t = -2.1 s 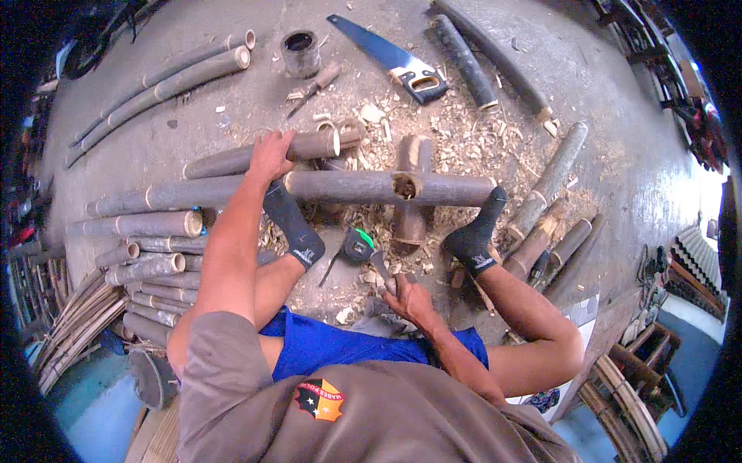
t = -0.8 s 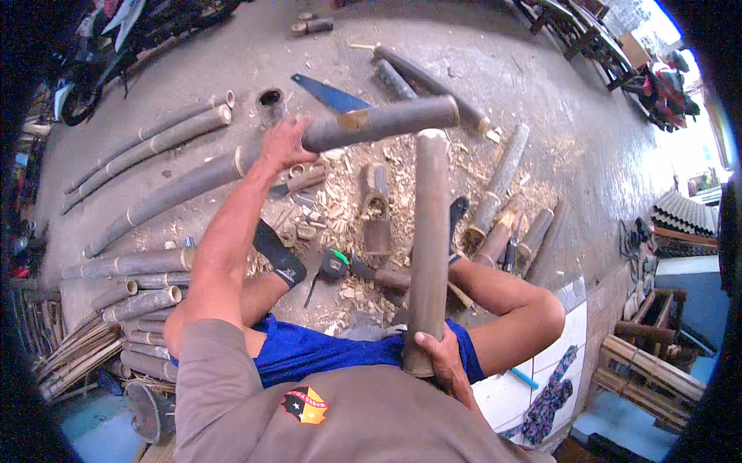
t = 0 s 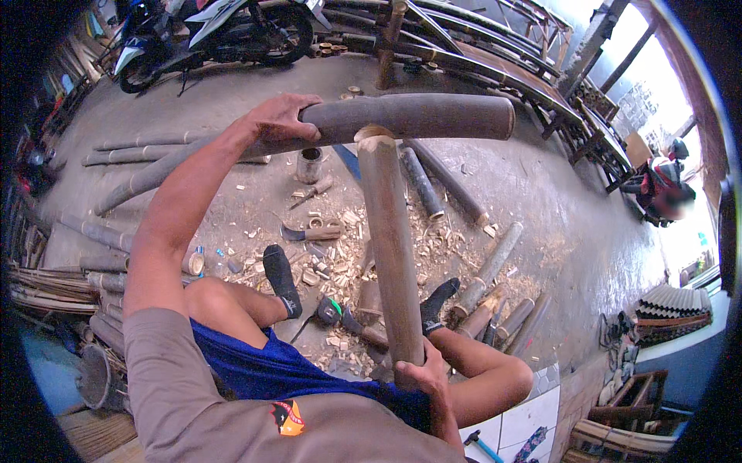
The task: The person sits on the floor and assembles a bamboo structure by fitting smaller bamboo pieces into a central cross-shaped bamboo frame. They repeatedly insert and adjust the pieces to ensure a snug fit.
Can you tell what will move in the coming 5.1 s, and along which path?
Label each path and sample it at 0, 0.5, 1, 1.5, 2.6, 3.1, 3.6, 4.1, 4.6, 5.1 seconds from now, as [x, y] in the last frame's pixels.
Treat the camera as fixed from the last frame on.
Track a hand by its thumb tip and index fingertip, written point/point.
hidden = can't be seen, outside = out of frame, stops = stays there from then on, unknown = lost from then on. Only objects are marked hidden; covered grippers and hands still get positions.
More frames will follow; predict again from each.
long bamboo pole with a hole: [264, 144] [231, 145] [210, 139] [247, 179] [271, 221] [271, 229] [277, 222] [243, 187] [284, 221] [290, 229]
short bamboo tube: [391, 249] [386, 253] [387, 212] [402, 211] [406, 255] [407, 263] [405, 250] [407, 217] [405, 247] [407, 252]
left hand: [313, 137]/[321, 111] [312, 146]/[319, 113] [300, 139]/[309, 97] [336, 187]/[342, 141] [356, 242]/[363, 199] [348, 247]/[357, 205] [354, 240]/[359, 201] [340, 223]/[344, 178] [356, 249]/[357, 210] [361, 253]/[361, 217]
right hand: [395, 364]/[405, 336] [385, 360]/[396, 334] [380, 307]/[406, 287] [401, 265]/[414, 255] [447, 190]/[479, 208] [443, 211]/[472, 224] [448, 207]/[464, 217] [453, 168]/[458, 172] [434, 210]/[450, 218] [440, 224]/[448, 223]

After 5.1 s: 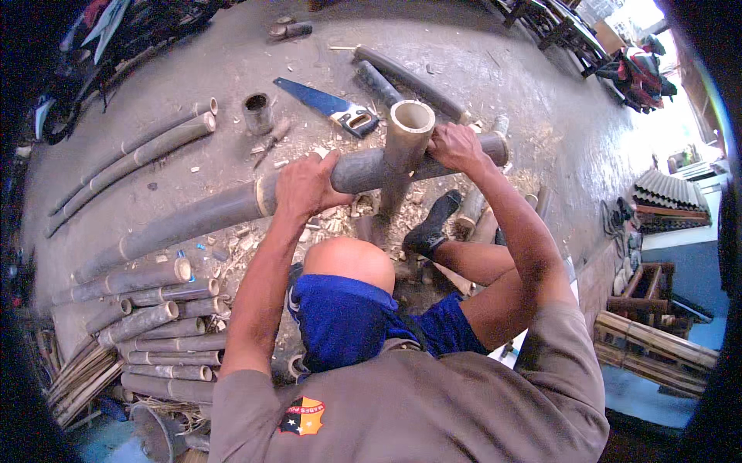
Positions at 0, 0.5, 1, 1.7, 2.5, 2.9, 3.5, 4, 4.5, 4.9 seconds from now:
long bamboo pole with a hole: [260, 197] [264, 196] [233, 188] [256, 176] [251, 219] [258, 212] [251, 215] stops
short bamboo tube: [398, 176] [400, 177] [397, 157] [390, 161] [366, 214] [363, 210] [353, 213] stops
left hand: [348, 193]/[334, 153] [351, 195]/[341, 154] [338, 189]/[328, 142] [327, 179]/[331, 135] [317, 223]/[313, 192] [317, 218]/[308, 187] [309, 223]/[298, 190] stops
right hand: [426, 134]/[435, 131] [433, 135]/[446, 133] [420, 116]/[438, 121] [409, 208]/[431, 183] [365, 279]/[378, 264] [362, 265]/[377, 256] [360, 280]/[360, 279] [383, 258]/[357, 275] [380, 259]/[361, 275] [378, 258]/[368, 274]

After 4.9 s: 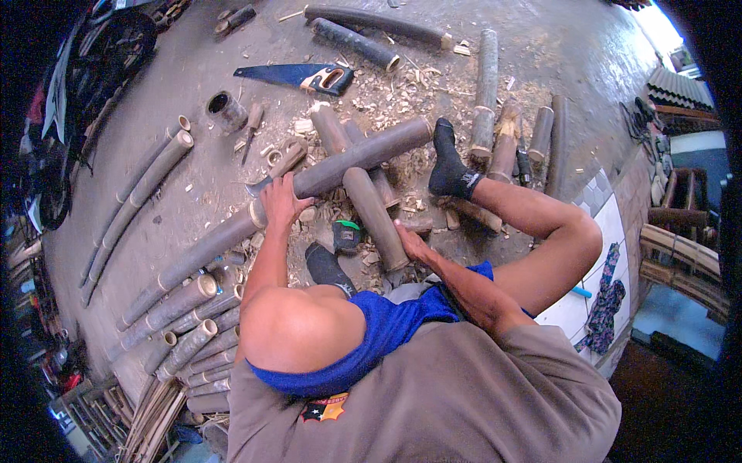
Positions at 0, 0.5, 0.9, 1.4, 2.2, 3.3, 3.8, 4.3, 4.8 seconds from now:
long bamboo pole with a hole: [254, 215] [254, 216] [256, 216] [257, 217] [244, 216] [125, 117] hidden [163, 42] [243, 197]
short bamboo tube: [357, 184] [357, 182] [354, 181] [352, 180] [337, 177] [376, 87] [222, 133] [123, 298] [107, 308]
left hand: [312, 201]/[290, 173] [310, 202]/[290, 175] [312, 202]/[290, 175] [314, 202]/[293, 173] [296, 183]/[263, 176] [54, 198]/[65, 171] unknown
right hand: [397, 219]/[392, 237] [396, 220]/[393, 237] [397, 220]/[396, 237] [377, 237]/[385, 227] [384, 234]/[390, 224] [355, 184]/[360, 166] outside unknown

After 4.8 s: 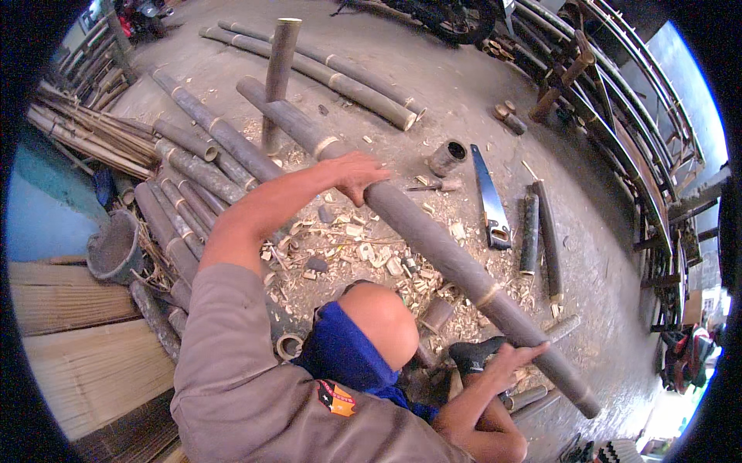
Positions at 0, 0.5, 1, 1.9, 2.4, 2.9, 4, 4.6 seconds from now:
long bamboo pole with a hole: [400, 211] [386, 214] [396, 245] [374, 218] stops
short bamboo tube: [276, 93] [294, 90] [318, 93] [318, 87] [243, 69] stops
green and black tape measure: [400, 310] [400, 310] [400, 310] [400, 310] [398, 310] [393, 300] [416, 309] [432, 320]
left hand: [358, 201]/[385, 179] [341, 178]/[354, 162] [377, 195]/[351, 193] [348, 205]/[331, 196] [384, 322]/[404, 302] [391, 286]/[392, 288] [408, 302]/[405, 304] [389, 262]/[388, 267]
right hand: [553, 343]/[541, 328] [495, 303]/[484, 298] [433, 268]/[422, 271] [426, 285]/[447, 270] [400, 310]/[408, 309] [397, 294]/[397, 292] [415, 308]/[418, 298] [424, 320]/[428, 307]

